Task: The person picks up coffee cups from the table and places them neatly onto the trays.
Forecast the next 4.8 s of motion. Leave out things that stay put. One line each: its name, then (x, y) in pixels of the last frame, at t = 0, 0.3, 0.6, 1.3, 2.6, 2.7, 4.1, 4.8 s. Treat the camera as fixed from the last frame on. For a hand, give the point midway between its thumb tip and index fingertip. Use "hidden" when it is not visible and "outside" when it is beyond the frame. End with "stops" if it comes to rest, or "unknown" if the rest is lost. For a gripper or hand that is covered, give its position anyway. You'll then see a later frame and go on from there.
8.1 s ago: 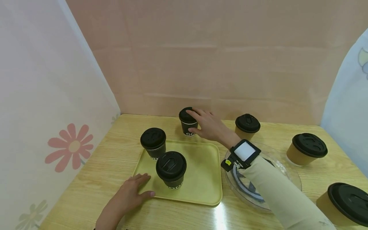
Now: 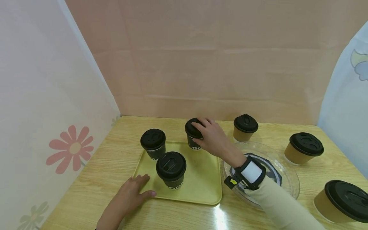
black coffee cup with black lid: hidden (195, 137) (194, 139) (195, 145) stops

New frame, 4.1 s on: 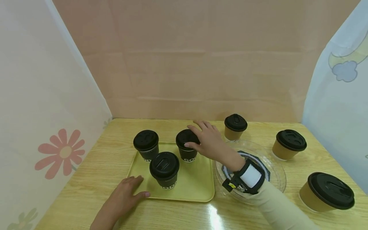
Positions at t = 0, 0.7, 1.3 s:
right hand: (189, 136) (208, 118) (218, 116)

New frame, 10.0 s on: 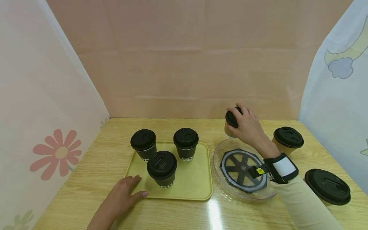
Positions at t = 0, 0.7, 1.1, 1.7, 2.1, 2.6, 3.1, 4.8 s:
brown coffee cup with black lid: (233, 122) (233, 124) (233, 127) (232, 130) (232, 131) (233, 132) (233, 133) (232, 138)
right hand: (231, 117) (231, 119) (230, 122) (228, 125) (229, 127) (229, 127) (230, 128) (229, 133)

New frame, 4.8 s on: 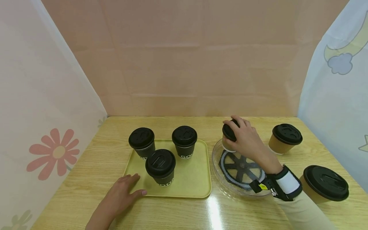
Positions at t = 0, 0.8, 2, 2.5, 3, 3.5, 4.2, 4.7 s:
right hand: (227, 131) (228, 136) (227, 138) (227, 138) (227, 138) (226, 138) (239, 124) (252, 118)

